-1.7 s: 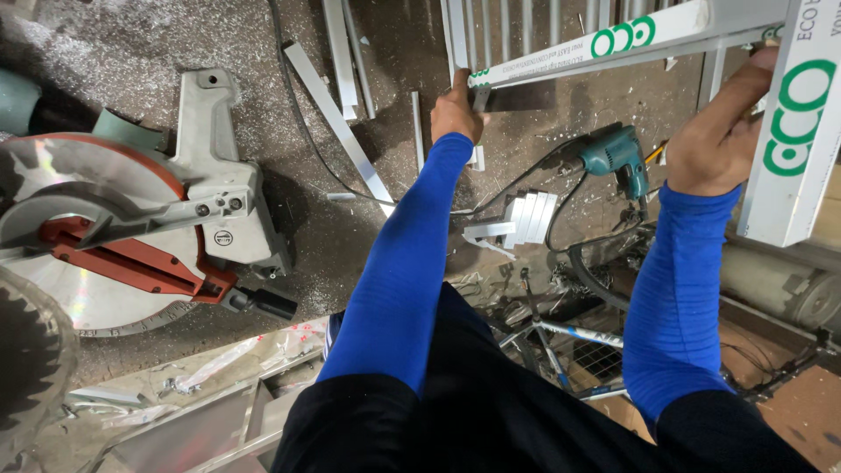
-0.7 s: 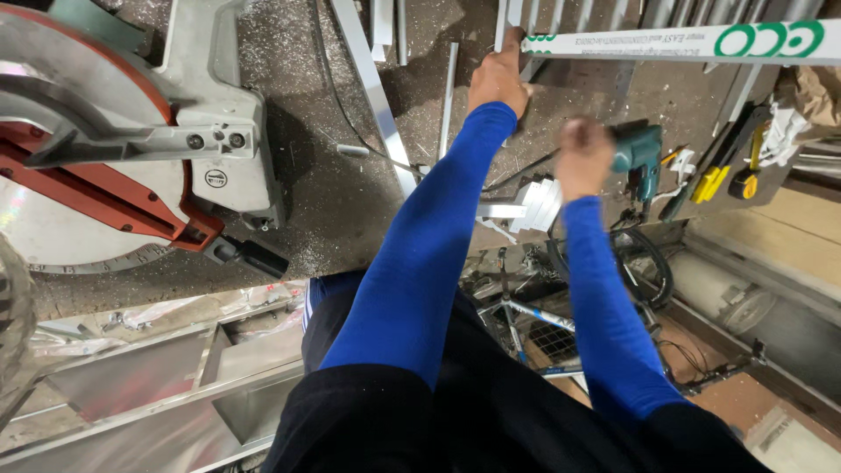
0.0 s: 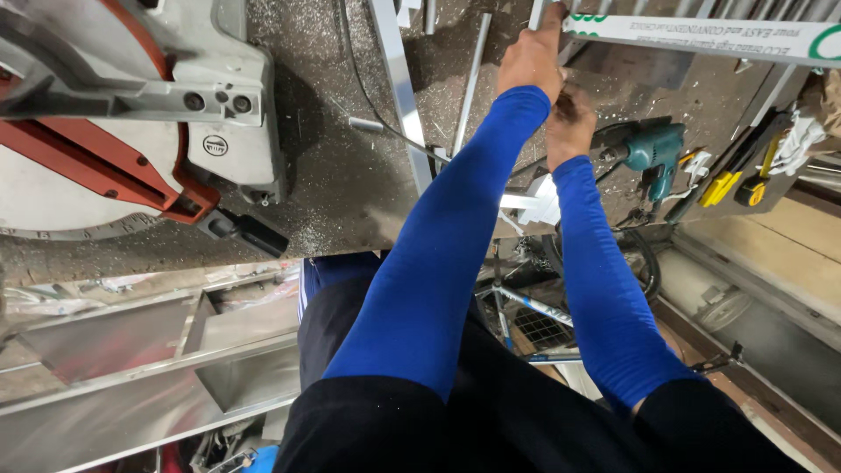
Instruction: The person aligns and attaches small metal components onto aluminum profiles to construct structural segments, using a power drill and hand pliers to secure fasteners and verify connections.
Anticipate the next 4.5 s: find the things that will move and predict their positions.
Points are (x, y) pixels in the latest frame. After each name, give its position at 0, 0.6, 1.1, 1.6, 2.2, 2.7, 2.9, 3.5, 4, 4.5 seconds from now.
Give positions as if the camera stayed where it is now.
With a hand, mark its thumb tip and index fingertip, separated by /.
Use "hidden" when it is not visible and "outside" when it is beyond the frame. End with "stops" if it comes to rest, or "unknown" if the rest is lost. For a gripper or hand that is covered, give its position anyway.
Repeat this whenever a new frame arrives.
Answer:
metal try square: (598, 59) (602, 59) (604, 60) (606, 63) (568, 70) (595, 57) (583, 56) (574, 57) (577, 54) (582, 61)
left hand: (556, 71)/(554, 3) (558, 65)/(553, 13) (554, 68)/(557, 3) (554, 68)/outside (543, 79)/(540, 4) (534, 72)/outside (535, 72)/outside (535, 75)/(535, 1) (535, 73)/outside (539, 76)/(527, 0)
right hand: (551, 98)/(553, 86) (533, 96)/(540, 81) (534, 100)/(542, 87) (529, 101)/(538, 89) (527, 108)/(535, 91) (508, 105)/(532, 99) (505, 97)/(529, 95) (502, 89)/(529, 92) (518, 100)/(544, 94) (553, 111)/(557, 107)

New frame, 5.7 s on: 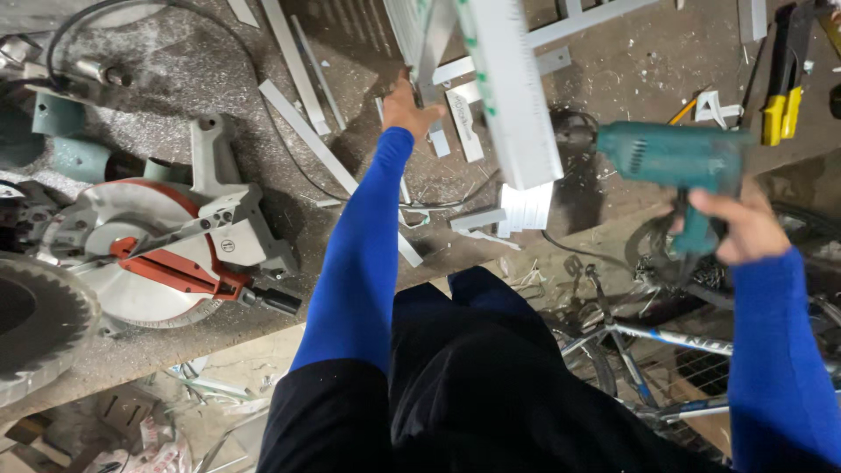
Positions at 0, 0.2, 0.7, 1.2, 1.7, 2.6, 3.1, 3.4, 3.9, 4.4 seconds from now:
teal power drill: (673, 158) (608, 193) (481, 179) (469, 171) (459, 170) (457, 170) (455, 170) (456, 172) (458, 169) (454, 151)
right hand: (686, 193)/(677, 164) (605, 234)/(603, 221) (491, 223)/(500, 228) (478, 210)/(486, 211) (473, 211)/(488, 206) (472, 212)/(485, 206) (471, 211)/(484, 204) (469, 211)/(483, 201) (471, 207)/(486, 199) (474, 190)/(483, 192)

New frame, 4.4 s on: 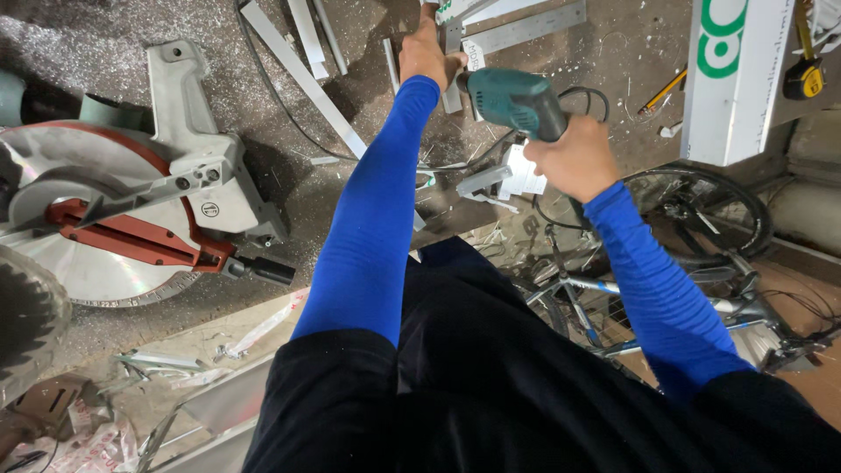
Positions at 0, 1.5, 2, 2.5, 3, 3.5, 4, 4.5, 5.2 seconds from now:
teal power drill: (515, 101) (591, 96) (635, 79) (666, 67) stops
metal try square: (497, 38) (497, 38) (497, 38) (497, 38) (503, 21) (491, 28) (505, 35) (524, 71) (520, 33)
left hand: (461, 62)/(429, 6) (462, 56)/(419, 3) (458, 54)/outside (464, 49)/outside (481, 47)/outside (480, 51)/(444, 2) (485, 53)/(447, 4) (484, 54)/(443, 8) (484, 55)/(441, 3)
right hand: (536, 147)/(540, 149) (608, 149)/(628, 140) (653, 93)/(627, 102) outside (494, 74)/(517, 58) (492, 91)/(510, 61) (510, 101)/(525, 77) (542, 131)/(548, 102) (503, 92)/(516, 84)

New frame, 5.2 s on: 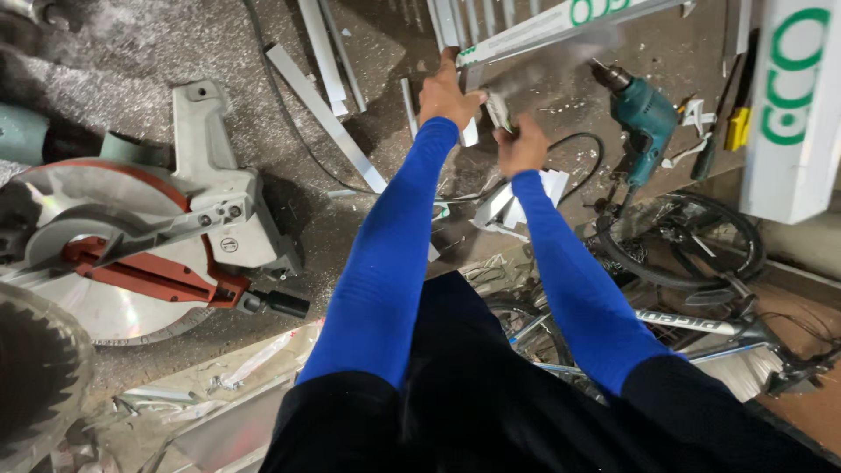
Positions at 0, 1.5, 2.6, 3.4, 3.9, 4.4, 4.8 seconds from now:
metal try square: (519, 81) (487, 78) (487, 78) (487, 78) (487, 78) (518, 78) (512, 80)
aluminum frame with green ECO lettering: (598, 11) (598, 11) (554, 23) (540, 25) (803, 137) stops
left hand: (481, 96)/(442, 45) (479, 91)/(449, 44) (481, 95)/(459, 51) (479, 94)/(457, 50) (490, 99)/(453, 47) (485, 105)/(448, 50) (483, 106)/(444, 51)
right hand: (497, 131)/(510, 124) (515, 117)/(521, 102) unknown

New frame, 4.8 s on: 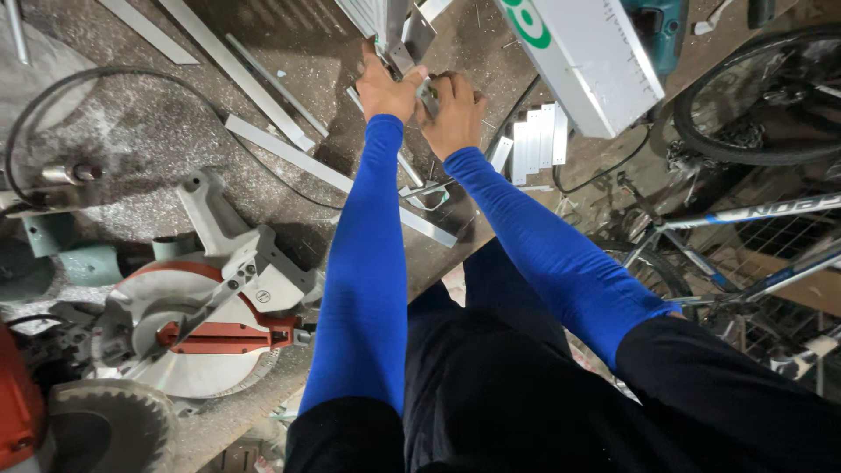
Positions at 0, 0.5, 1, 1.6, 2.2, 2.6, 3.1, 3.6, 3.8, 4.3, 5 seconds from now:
left hand: (421, 71)/(360, 38) (423, 73)/(365, 38) (398, 63)/(388, 57) (411, 65)/(401, 59) (398, 65)/(388, 62) (416, 75)/(390, 81) (399, 75)/(377, 72) (423, 233)/(405, 225) (396, 281)/(377, 276) (186, 423)/(174, 423) outside
right hand: (418, 104)/(433, 82) (415, 100)/(433, 83) (612, 72)/(618, 69) (479, 172)/(475, 163) (488, 175)/(488, 166) (538, 125)/(539, 117) (576, 122)/(579, 115) (546, 174)/(543, 165) (529, 234)/(525, 224) (451, 293)/(448, 281) (362, 297)/(368, 286)

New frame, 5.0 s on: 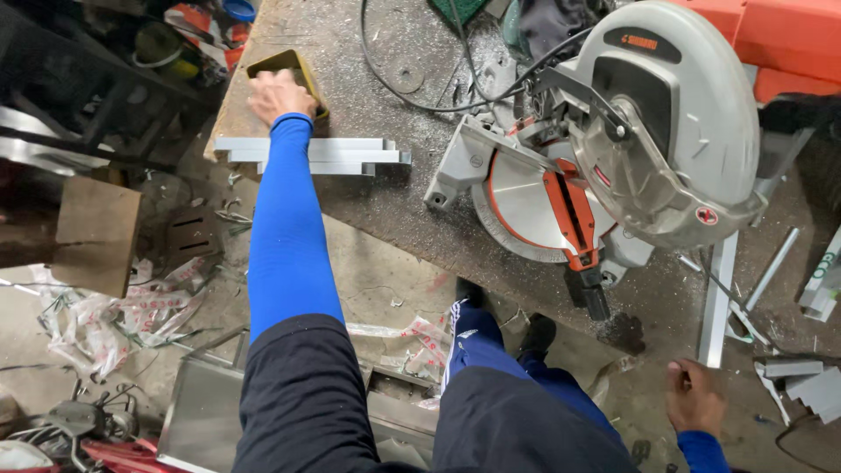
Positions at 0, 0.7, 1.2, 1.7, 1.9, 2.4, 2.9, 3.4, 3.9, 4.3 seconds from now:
small yellow fastener box: (286, 87) (413, 176) outside outside outside outside outside stops
left hand: (303, 88)/(284, 79) (386, 196)/(377, 203) (680, 451)/(663, 439) outside outside outside outside outside outside outside
right hand: (670, 359)/(676, 359) (669, 361)/(676, 351) outside outside outside outside outside outside outside outside

